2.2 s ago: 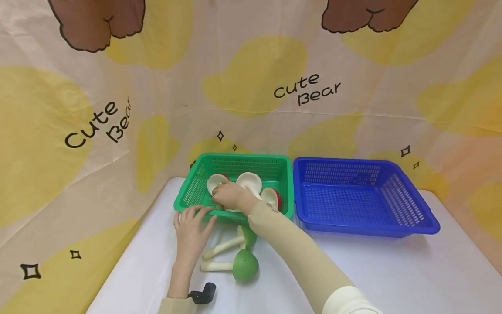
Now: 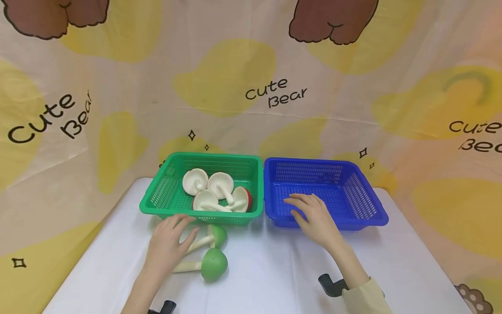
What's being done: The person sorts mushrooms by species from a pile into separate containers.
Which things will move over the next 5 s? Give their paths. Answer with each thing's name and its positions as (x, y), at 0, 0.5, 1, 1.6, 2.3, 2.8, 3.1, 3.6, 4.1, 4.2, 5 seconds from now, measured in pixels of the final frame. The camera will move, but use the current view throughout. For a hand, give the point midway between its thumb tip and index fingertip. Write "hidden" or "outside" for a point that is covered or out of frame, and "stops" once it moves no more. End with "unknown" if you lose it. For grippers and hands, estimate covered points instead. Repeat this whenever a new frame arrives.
green-capped toy mushroom: (205, 265) (205, 265) (205, 265) (207, 268) (213, 265) (235, 253) (257, 239) (289, 209) (311, 194) (313, 193) (306, 201)
left hand: (192, 225) (214, 255) (213, 267) (213, 268) (217, 265) (239, 255) (262, 241) (294, 212) (317, 197) (319, 195) (310, 200)
right hand: (286, 206) (320, 213) (344, 220) (348, 220) stops

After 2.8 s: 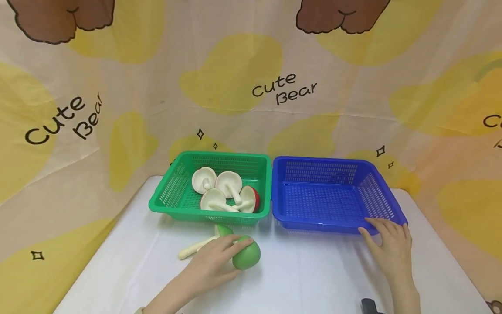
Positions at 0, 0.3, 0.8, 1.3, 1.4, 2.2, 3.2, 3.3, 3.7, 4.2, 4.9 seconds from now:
green-capped toy mushroom: (238, 255) (261, 242) (295, 212) (321, 196) (323, 195) (317, 202) (318, 207) stops
left hand: (243, 257) (266, 244) (300, 215) (327, 199) (329, 197) (321, 202) (323, 202) (323, 205) (311, 217) (276, 227) (222, 239)

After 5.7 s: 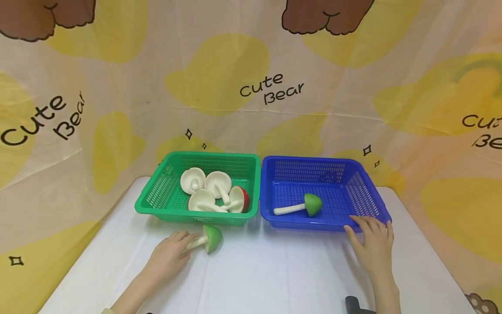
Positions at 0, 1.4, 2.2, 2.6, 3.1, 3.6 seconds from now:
green-capped toy mushroom: (203, 241) (232, 243) (274, 215) (289, 195) (298, 181) (296, 186)
left hand: (189, 245) (220, 248) (262, 218) (277, 199) (290, 184) (289, 187)

